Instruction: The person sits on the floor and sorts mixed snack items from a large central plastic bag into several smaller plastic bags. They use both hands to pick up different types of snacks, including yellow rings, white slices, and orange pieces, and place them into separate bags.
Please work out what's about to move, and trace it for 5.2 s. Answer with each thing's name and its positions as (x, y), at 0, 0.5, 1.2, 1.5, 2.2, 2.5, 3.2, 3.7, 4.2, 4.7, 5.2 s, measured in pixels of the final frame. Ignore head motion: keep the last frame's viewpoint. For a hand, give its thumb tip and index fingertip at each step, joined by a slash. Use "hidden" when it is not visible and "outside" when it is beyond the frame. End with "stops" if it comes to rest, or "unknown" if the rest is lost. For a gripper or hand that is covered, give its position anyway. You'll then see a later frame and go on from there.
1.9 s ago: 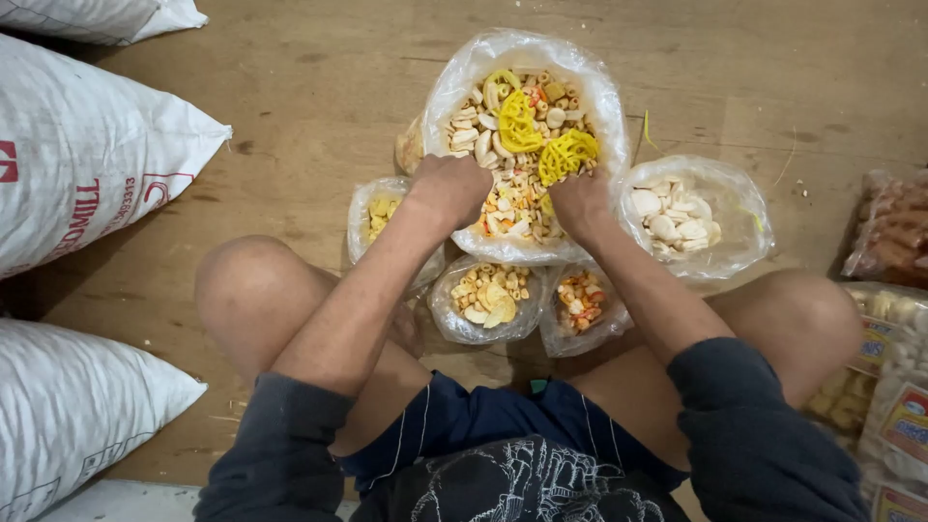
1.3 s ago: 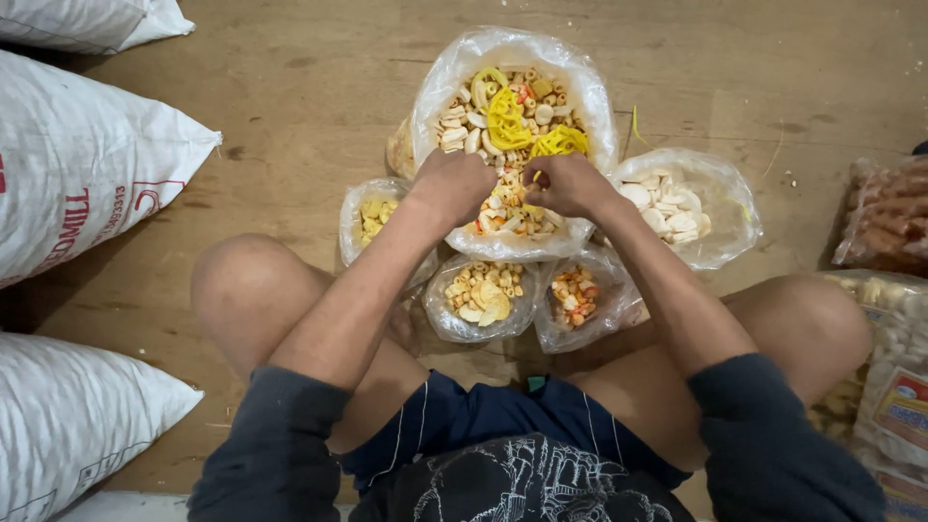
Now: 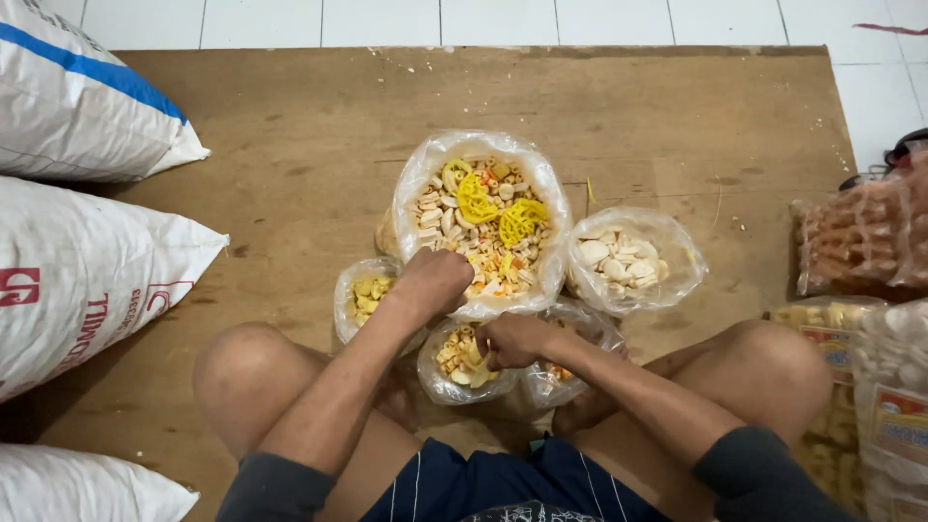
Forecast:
left hand: (455, 301)/(451, 290) (454, 302)/(453, 290) (450, 302)/(447, 287) (444, 283)/(444, 263) (440, 283)/(441, 267) (429, 282)/(433, 273) (425, 285)/(432, 278) stops
right hand: (489, 367)/(484, 355) (491, 363)/(484, 357) (492, 368)/(476, 351) (484, 324)/(472, 316) (498, 256)/(487, 235) (496, 254)/(487, 243) (495, 259)/(487, 244) (495, 258)/(485, 244) (491, 263)/(479, 250) stops

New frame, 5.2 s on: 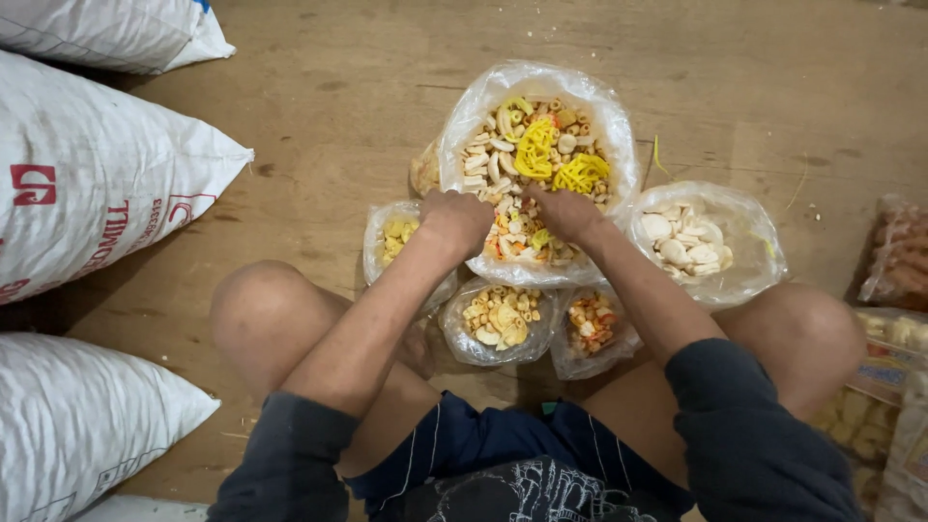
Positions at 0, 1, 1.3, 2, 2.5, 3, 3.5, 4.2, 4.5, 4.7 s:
left hand: (466, 240)/(471, 231) (464, 243)/(470, 236) (476, 234)/(483, 226) (526, 288)/(522, 275) (497, 334)/(509, 320) (487, 250)/(493, 255) (485, 248)/(498, 252) (489, 235)/(504, 237) (507, 245)/(524, 219) (525, 237)/(535, 203)
right hand: (541, 221)/(527, 206) (540, 221)/(529, 212) (538, 219)/(530, 210) (536, 285)/(521, 279) (525, 337)/(519, 323) (536, 256)/(525, 238) (573, 222)/(573, 208) (542, 234)/(530, 214) (545, 232)/(529, 212) (550, 225)/(537, 199)

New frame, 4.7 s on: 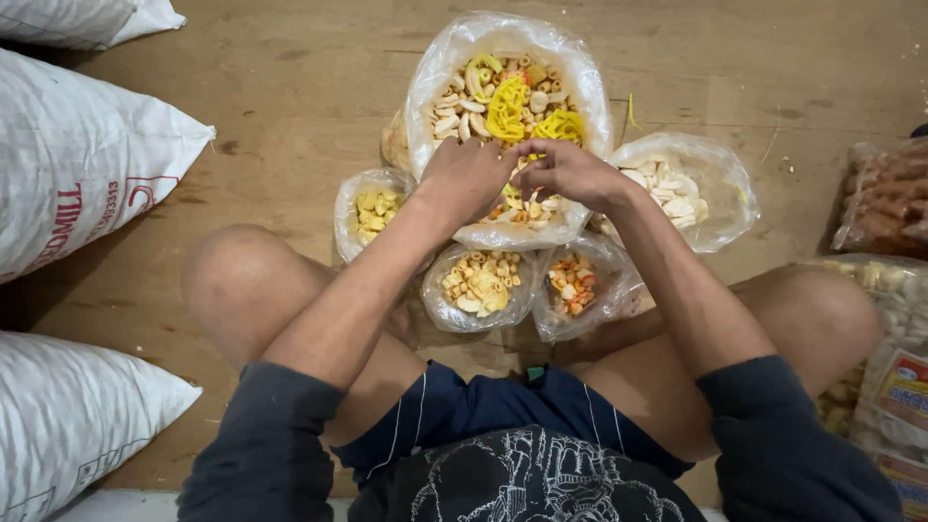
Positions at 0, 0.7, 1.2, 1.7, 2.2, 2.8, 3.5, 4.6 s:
white cracker slice: hidden hidden (518, 173) (547, 154) hidden hidden hidden hidden
left hand: (496, 200)/(505, 163) (457, 185)/(462, 165) (474, 187)/(471, 173) (541, 172)/(517, 165) (548, 183)/(549, 162) (511, 172)/(506, 163) (472, 195)/(468, 185) (565, 186)/(552, 178)
right hand: (519, 183)/(505, 159) (543, 209)/(540, 205) (518, 182)/(520, 165) (552, 158)/(554, 133) (649, 193)/(661, 169) (542, 212)/(544, 206) (515, 175)/(519, 164) (590, 167)/(585, 145)

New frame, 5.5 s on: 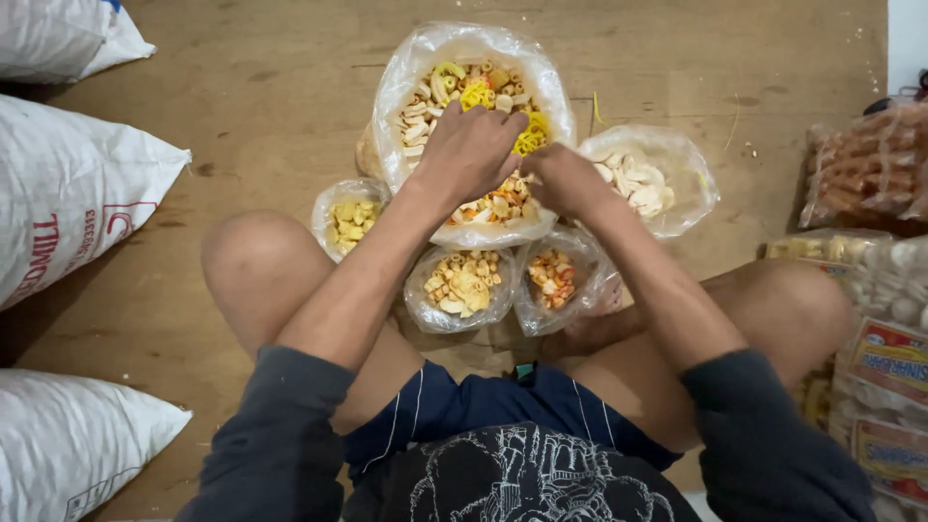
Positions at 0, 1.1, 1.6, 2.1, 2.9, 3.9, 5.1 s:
thin yellow cracker fragment: hidden hidden (496, 136) (515, 133) hidden hidden hidden
left hand: (515, 161)/(518, 129) (462, 151)/(460, 126) (467, 166)/(469, 142) (492, 175)/(485, 153) (449, 213)/(446, 198) (447, 217)/(448, 201) (461, 279)/(468, 251)
right hand: (529, 192)/(522, 180) (518, 185)/(523, 184) (498, 156)/(503, 153) (496, 159)/(495, 144) (513, 189)/(511, 179) (511, 210)/(511, 190) (514, 188)/(512, 175)

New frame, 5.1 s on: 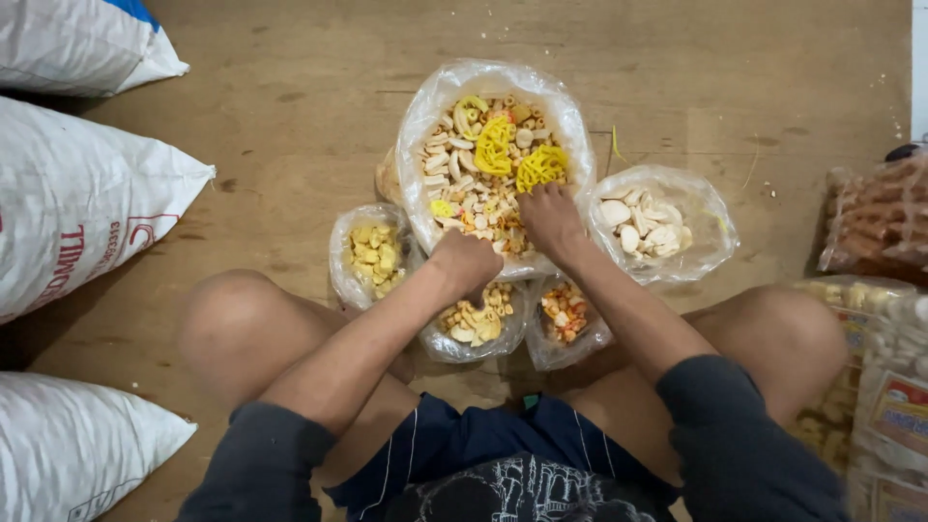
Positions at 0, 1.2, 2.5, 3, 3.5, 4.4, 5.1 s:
yellow lattice cracker: (493, 145) (493, 145) (493, 145) (497, 147) (508, 142) (516, 140) (516, 140)
left hand: (474, 308)/(482, 279) (456, 237)/(465, 232) (444, 243)/(443, 235) (452, 242)/(453, 233) (433, 241)/(442, 238) (450, 241)/(453, 234) (453, 246)/(451, 237)
right hand: (531, 218)/(529, 205) (511, 202)/(506, 198) (503, 244)/(496, 248) (496, 198)/(505, 196) (486, 203)/(497, 189) (492, 228)/(500, 214) (495, 224)/(489, 208)

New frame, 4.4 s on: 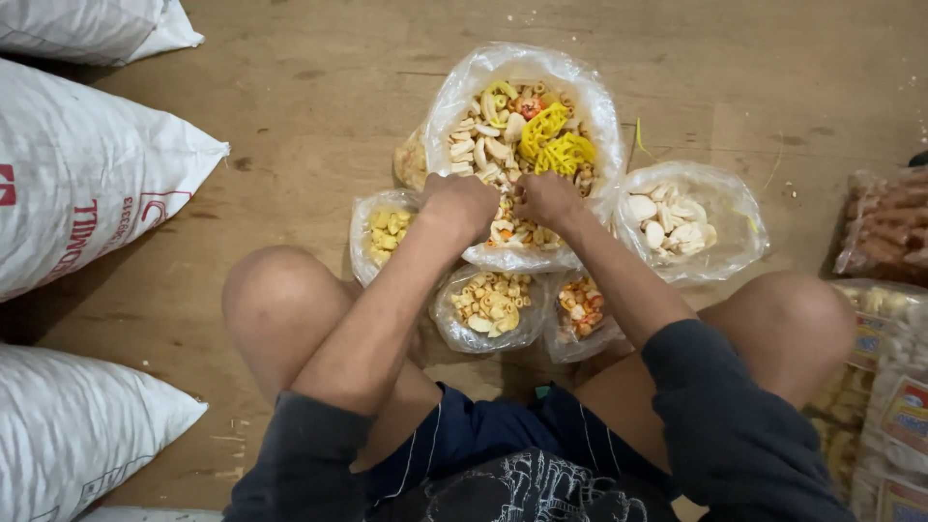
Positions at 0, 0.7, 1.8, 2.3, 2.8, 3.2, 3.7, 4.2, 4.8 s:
left hand: (475, 229)/(477, 222) (476, 234)/(473, 225) (513, 226)/(518, 205) (486, 237)/(490, 232) (456, 233)/(463, 229) (451, 234)/(457, 232) (451, 224)/(461, 225) (460, 230)/(466, 222) (441, 257)/(444, 232)
right hand: (512, 217)/(519, 203) (516, 213)/(510, 196) (521, 206)/(523, 202) (524, 299)/(517, 282) (547, 221)/(538, 205) (526, 210)/(510, 197) (518, 214)/(511, 200) (508, 310)/(503, 296) (520, 347)/(508, 327)

